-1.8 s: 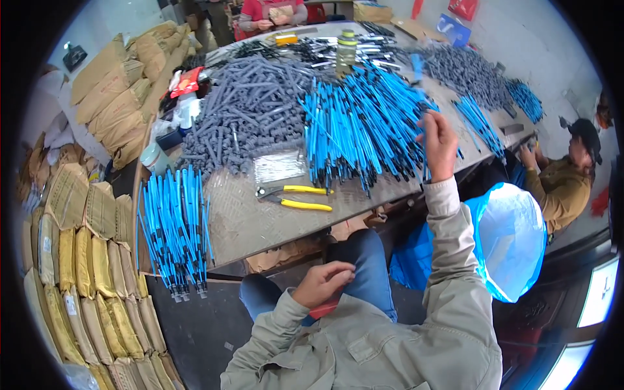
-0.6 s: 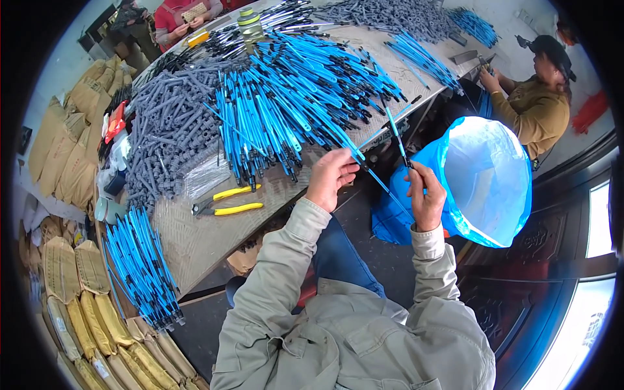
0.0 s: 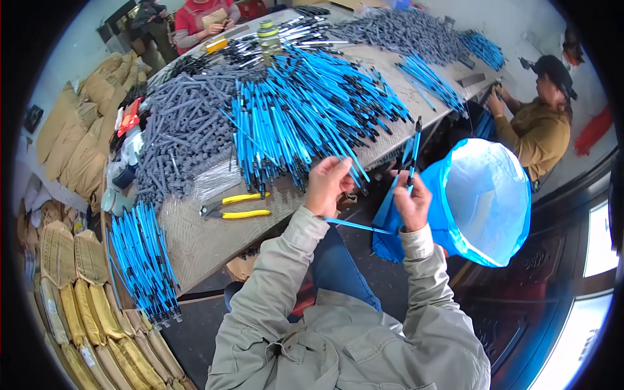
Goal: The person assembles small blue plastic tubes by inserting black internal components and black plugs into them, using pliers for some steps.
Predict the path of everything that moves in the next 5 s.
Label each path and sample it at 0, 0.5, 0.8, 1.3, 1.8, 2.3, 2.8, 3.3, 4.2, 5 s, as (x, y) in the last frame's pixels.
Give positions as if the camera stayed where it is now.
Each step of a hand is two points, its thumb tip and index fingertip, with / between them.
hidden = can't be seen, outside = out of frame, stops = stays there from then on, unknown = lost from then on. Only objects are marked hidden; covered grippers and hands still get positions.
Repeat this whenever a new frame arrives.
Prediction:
bundle of blue rods with black tips: (411, 171) (335, 153) (297, 114) (338, 185) (241, 262) (245, 260) (205, 249) (215, 269) (190, 275) (205, 264)
left hand: (345, 161)/(346, 164) (298, 175)/(305, 168) (275, 189)/(284, 179) (275, 209)/(273, 188) (211, 236)/(221, 228) (208, 241)/(220, 235) (168, 231)/(183, 218) (175, 245)/(185, 236) (169, 258)/(184, 251) (186, 241)/(184, 232)
right hand: (398, 184)/(394, 176) (319, 155)/(318, 153) (298, 117)/(300, 111) (328, 192)/(335, 181) (314, 124)/(319, 114) (310, 98)/(313, 94) (308, 236)/(301, 230) (249, 111)/(256, 105) (286, 107)/(282, 100) (286, 131)/(284, 134)

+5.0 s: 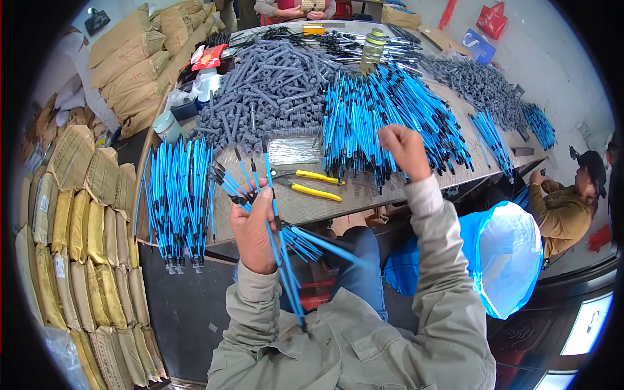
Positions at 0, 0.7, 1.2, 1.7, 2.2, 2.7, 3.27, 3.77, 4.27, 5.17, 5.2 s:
bundle of blue rods with black tips: (273, 222) (292, 235) (306, 219) (297, 228) (309, 233) (283, 212) (283, 221) (279, 230) (293, 232) (298, 225) (296, 226)
left hand: (265, 192)/(262, 183) (284, 210)/(292, 200) (302, 192)/(314, 187) (291, 203)/(291, 189) (309, 212)/(319, 204) (276, 190)/(289, 176) (271, 198)/(271, 188) (272, 210)/(278, 196) (290, 208)/(305, 202) (290, 207)/(299, 197) (288, 207)/(297, 198)
right hand: (383, 135)/(378, 137) (401, 112)/(409, 112) (385, 204)/(392, 201) (369, 110)/(379, 112) (404, 92)/(411, 97) (390, 188)/(387, 198) (349, 172)/(347, 179) (389, 119)/(396, 118) (438, 114)/(437, 110) (369, 125)/(380, 124) (368, 125)/(378, 123)

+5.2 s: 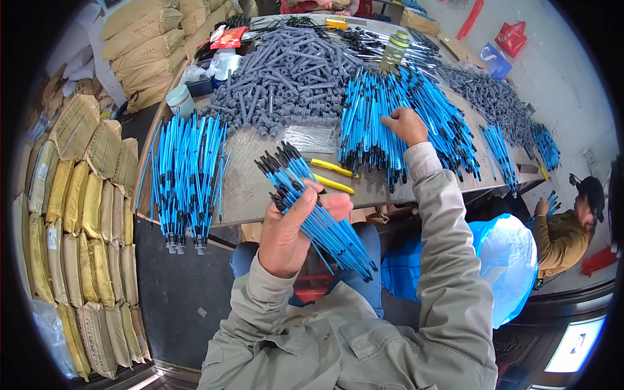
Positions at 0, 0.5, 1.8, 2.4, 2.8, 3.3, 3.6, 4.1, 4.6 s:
bundle of blue rods with black tips: (314, 213) (313, 221) (284, 199) (296, 208) (301, 220) (336, 238) (333, 245) (332, 230) (330, 230)
left hand: (309, 192)/(318, 184) (306, 198)/(316, 192) (301, 190)/(286, 183) (312, 205)/(305, 193) (312, 228)/(310, 214) (351, 258)/(352, 241) (351, 264)/(353, 246) (346, 252)/(345, 243) (342, 246)/(342, 235)
right hand: (385, 123)/(395, 123) (400, 109)/(400, 105) (333, 237)/(319, 217) (328, 239)/(338, 236) (328, 245)/(337, 240) (341, 256)/(337, 244) (342, 264)/(338, 252) (324, 241)/(322, 230) (328, 233)/(328, 227)

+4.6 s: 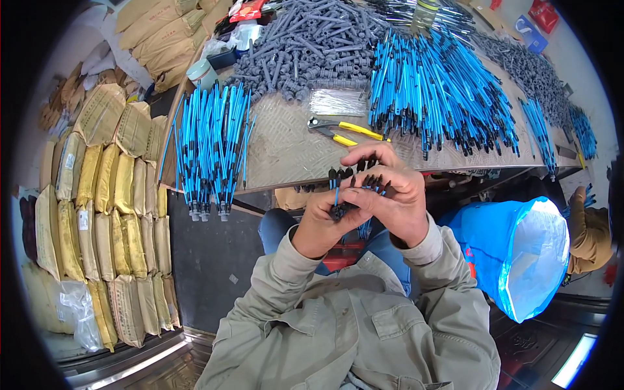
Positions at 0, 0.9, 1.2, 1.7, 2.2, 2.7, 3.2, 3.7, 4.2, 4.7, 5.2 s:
bundle of blue rods with black tips: (355, 195) (350, 196) (354, 196) (349, 198) (346, 210) (320, 185) (318, 183) (309, 178) (304, 178) (287, 175) (276, 275)
left hand: (368, 213)/(369, 201) (366, 211)/(372, 197) (370, 211)/(374, 197) (364, 210)/(370, 196) (353, 205)/(364, 194) (340, 207)/(344, 184) (346, 205)/(350, 182) (332, 192)/(335, 168) (347, 215)/(355, 184) (300, 177)/(315, 158) (280, 326)/(294, 311)
right hand: (352, 197)/(352, 191) (409, 199)/(388, 170) (368, 202)/(369, 184) (364, 189)/(369, 188) (341, 179)/(360, 173) (367, 221)/(336, 178) (335, 228)/(321, 199) (339, 222)/(345, 205) (336, 186)/(299, 169) (337, 242)/(294, 238) (324, 268)/(288, 200)

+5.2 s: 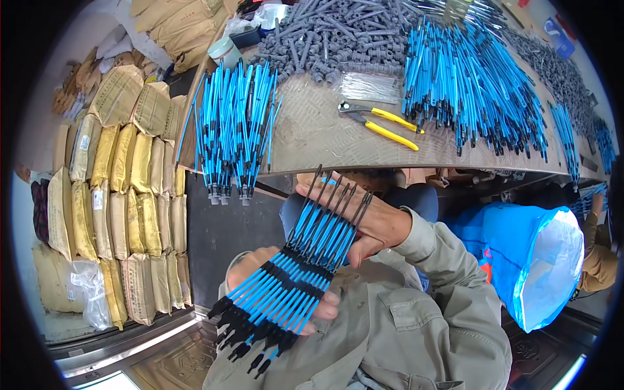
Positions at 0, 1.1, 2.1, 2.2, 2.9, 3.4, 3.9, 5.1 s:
bundle of blue rods with black tips: (297, 273) (325, 160) (325, 159) (326, 159) (327, 160) (327, 161) (330, 159) (332, 161)
thin metal wire: hidden hidden (344, 151) (349, 148) (333, 150) (333, 152) (336, 151) (319, 148)
left hand: (300, 328)/(318, 316) (338, 186)/(347, 166) (336, 176)/(343, 156) (335, 176)/(342, 157) (335, 181)/(341, 164) (335, 180)/(341, 167) (337, 179)/(344, 169) (330, 187)/(341, 165)
right hand: (347, 264)/(312, 190) (388, 121)/(392, 115) (373, 153)/(370, 145) (373, 159)/(369, 146) (365, 157)/(352, 144) (357, 162)/(350, 146) (358, 164)/(354, 152) (366, 175)/(330, 145)

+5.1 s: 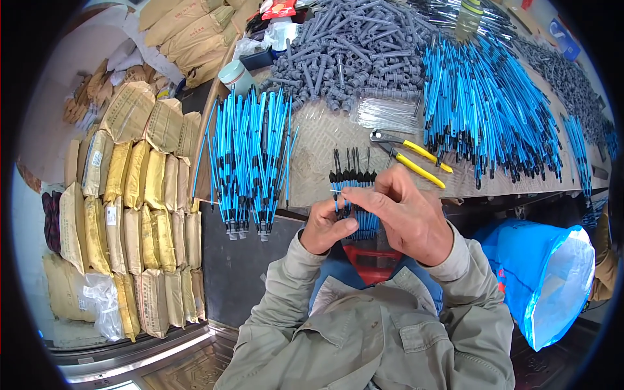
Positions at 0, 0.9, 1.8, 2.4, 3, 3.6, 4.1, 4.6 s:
thin metal wire: (343, 192) (343, 194) (363, 184) (356, 179) (355, 181) (345, 176) (346, 181) (345, 181)
thin metal wire: hidden hidden hidden (382, 87) (377, 114) (369, 156) (376, 162) (372, 161)
left hand: (352, 225)/(363, 202) (350, 228)/(357, 200) (370, 209)/(377, 198) stops
right hand: (388, 217)/(355, 192) (385, 214)/(356, 196) (392, 110)/(395, 110) (391, 100)/(394, 97) (390, 99)/(391, 103) (397, 160)/(393, 151) (402, 172)/(393, 162) (404, 173)/(392, 162)

